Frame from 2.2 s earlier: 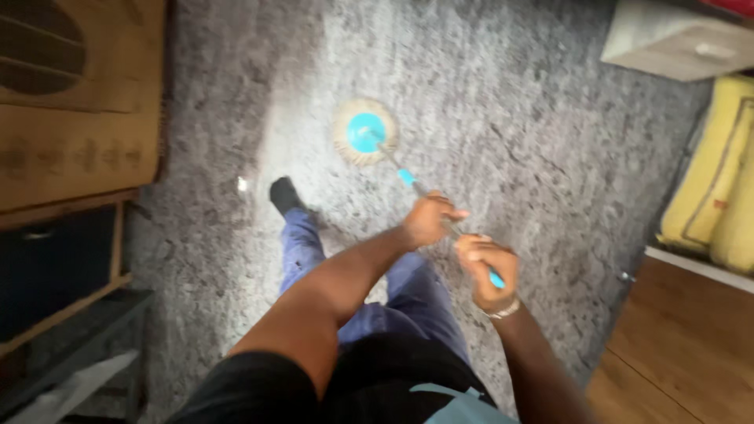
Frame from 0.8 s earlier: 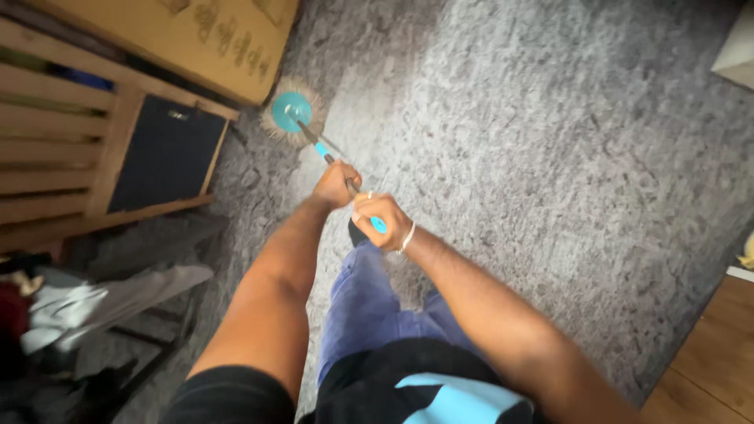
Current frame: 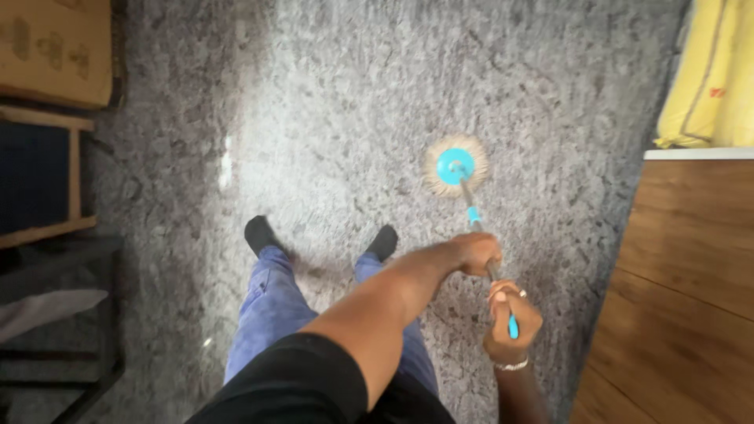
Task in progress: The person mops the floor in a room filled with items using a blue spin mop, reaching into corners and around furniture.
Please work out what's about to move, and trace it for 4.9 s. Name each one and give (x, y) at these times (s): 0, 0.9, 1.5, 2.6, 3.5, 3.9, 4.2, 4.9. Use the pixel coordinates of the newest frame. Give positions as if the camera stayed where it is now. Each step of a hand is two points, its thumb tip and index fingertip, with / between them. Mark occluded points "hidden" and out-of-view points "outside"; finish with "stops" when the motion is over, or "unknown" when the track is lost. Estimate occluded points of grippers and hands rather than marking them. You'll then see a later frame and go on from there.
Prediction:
blue spin mop: (474, 214) outside (2, 176) (91, 229) (116, 321) (385, 268) (441, 269) (167, 258)
left hand: (488, 275)/(486, 268) (109, 248)/(107, 251) (122, 198)/(111, 203) (199, 231)/(192, 237) (206, 304)/(194, 309) (421, 310)/(425, 304) (465, 316)/(465, 309) (228, 266)/(225, 272)
right hand: (499, 297)/(493, 311) (23, 322)/(44, 315) outside/(5, 257) (79, 310)/(92, 318) (126, 381)/(148, 377) (426, 377)/(427, 383) (479, 372)/(477, 383) (194, 343)/(214, 335)

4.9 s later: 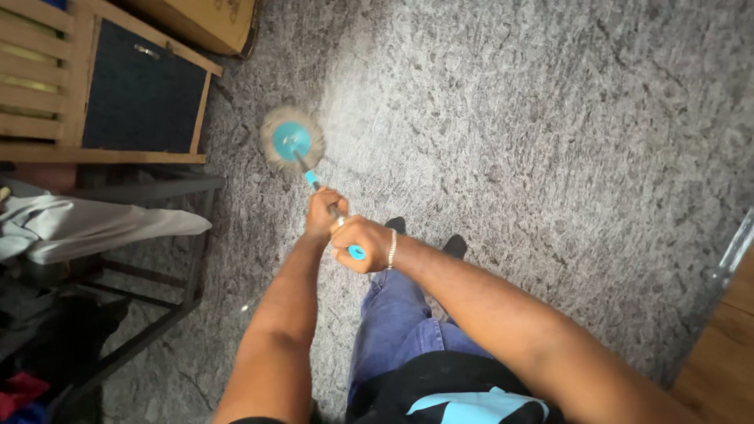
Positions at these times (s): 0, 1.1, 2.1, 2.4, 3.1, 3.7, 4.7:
blue spin mop: (311, 178) (729, 358) (345, 289) (447, 335) outside outside (496, 423)
left hand: (347, 204)/(343, 209) (688, 405)/(689, 401) (376, 302)/(366, 297) (473, 344)/(469, 340) outside outside outside/(517, 422)
right hand: (339, 255)/(358, 251) outside (373, 380)/(389, 378) outside outside outside outside

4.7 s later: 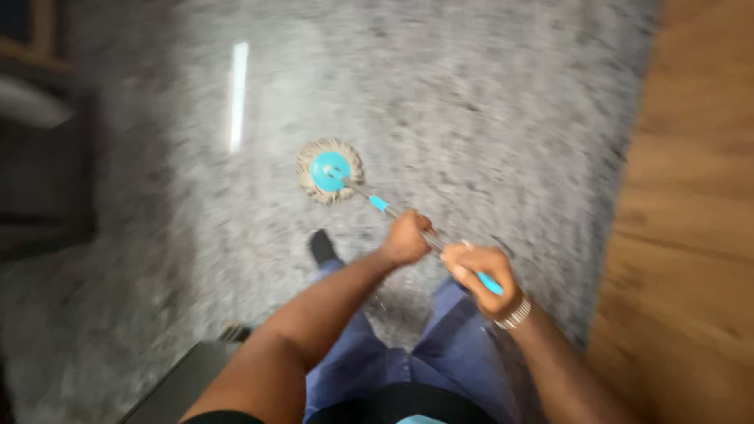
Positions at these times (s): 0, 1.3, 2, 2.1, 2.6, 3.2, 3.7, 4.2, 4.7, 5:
blue spin mop: (378, 204) (316, 183) (213, 217) (305, 218) (590, 267) (477, 284) (488, 286) (486, 304) (388, 308) (518, 329)
left hand: (431, 239)/(429, 235) (362, 231)/(360, 230) (285, 236)/(281, 239) (366, 259)/(364, 251) (528, 307)/(529, 304) (399, 310)/(402, 306) (424, 309)/(435, 307) (439, 323)/(463, 333) (338, 303)/(342, 314) (406, 315)/(422, 322)
right hand: (454, 268)/(457, 276) (320, 292)/(335, 296) (248, 274)/(257, 275) (358, 280)/(357, 284) (571, 340)/(566, 349) (400, 345)/(422, 348) (395, 314)/(406, 319) (385, 321)/(396, 324) (286, 326)/(294, 332) (434, 329)/(443, 333)

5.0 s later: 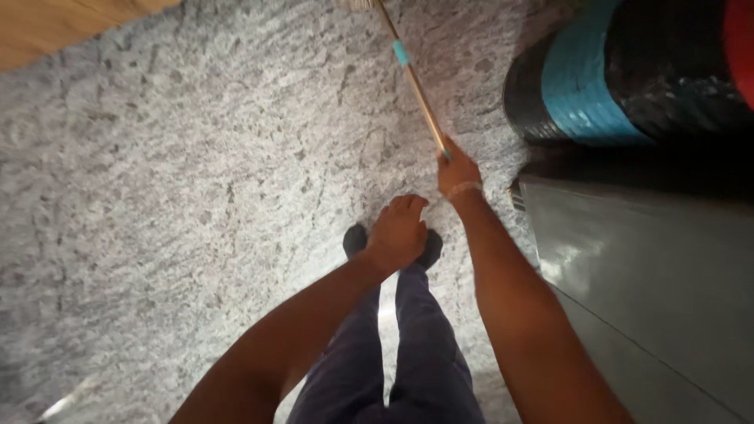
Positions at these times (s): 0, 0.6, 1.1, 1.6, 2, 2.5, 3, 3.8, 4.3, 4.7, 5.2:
blue spin mop: (401, 54) (479, 303) (493, 268) (461, 298) (441, 316) (485, 276) (443, 290) (445, 318) (463, 324) (406, 361) (476, 256)
left hand: (423, 230)/(426, 206) (475, 350)/(486, 335) (444, 331)/(452, 320) (427, 389)/(432, 379) (416, 370)/(425, 357) (442, 302)/(448, 281) (404, 335)/(415, 315) (404, 363)/(400, 345) (388, 368)/(405, 369) outside (436, 325)/(432, 314)
right hand: (443, 159)/(446, 140) (485, 421)/(494, 406) (460, 391)/(475, 377) unknown

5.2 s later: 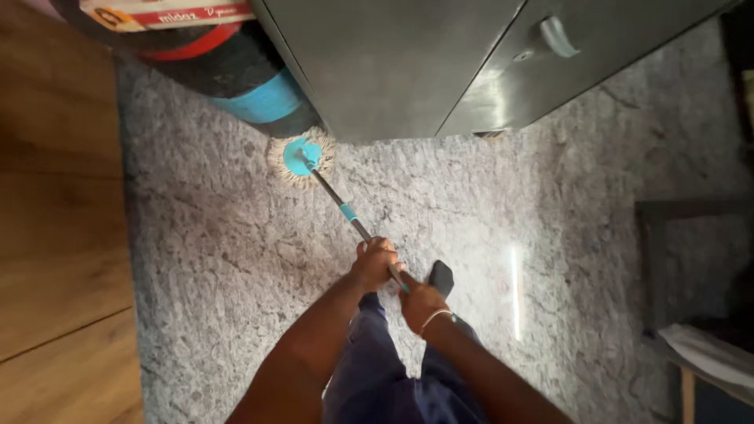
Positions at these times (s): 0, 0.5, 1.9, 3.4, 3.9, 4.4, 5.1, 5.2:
blue spin mop: (348, 212) (349, 207) (689, 188) (381, 271) (403, 219) outside (418, 242) (418, 192)
left hand: (403, 258)/(394, 259) (390, 276)/(383, 275) (698, 253)/(692, 248) (418, 207)/(402, 215) (449, 154)/(441, 161) (428, 382)/(427, 385) (438, 164)/(432, 167) (456, 122)/(449, 124)
right hand: (403, 286)/(405, 270) (383, 300)/(389, 283) outside (420, 248)/(429, 250) (469, 212)/(497, 199) outside (451, 220)/(480, 206) (471, 168)/(500, 159)

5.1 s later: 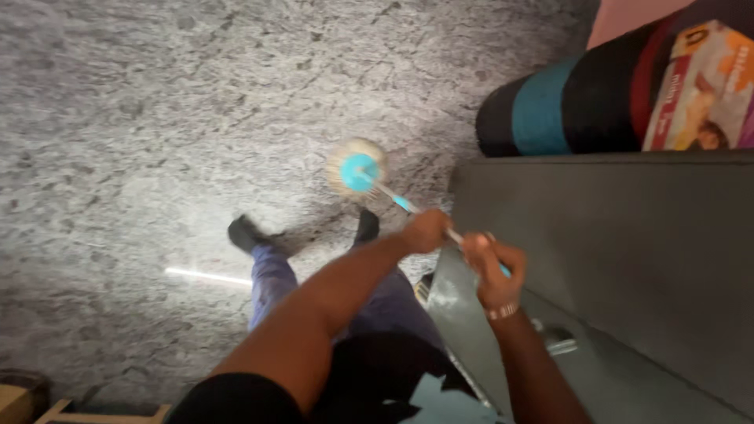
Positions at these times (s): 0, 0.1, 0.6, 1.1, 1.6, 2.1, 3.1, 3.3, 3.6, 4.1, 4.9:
blue spin mop: (403, 204) (446, 216) (357, 233) (165, 387) (196, 281) (153, 194) outside outside outside (134, 312) (135, 322)
left hand: (445, 239)/(442, 233) (476, 262)/(474, 256) (424, 254)/(415, 241) (235, 322)/(229, 319) (269, 238)/(262, 237) (246, 172)/(240, 170) (109, 371)/(113, 382) (96, 357)/(99, 367) (82, 332)/(86, 340) (152, 263)/(147, 263) (160, 274)/(144, 273)
right hand: (477, 239)/(473, 265) (507, 265)/(502, 288) (397, 304)/(411, 313) (192, 412)/(198, 410) (228, 263)/(231, 268) (180, 243)/(196, 241) outside outside (13, 405)/(9, 401) (154, 244)/(149, 243) (159, 245)/(155, 248)

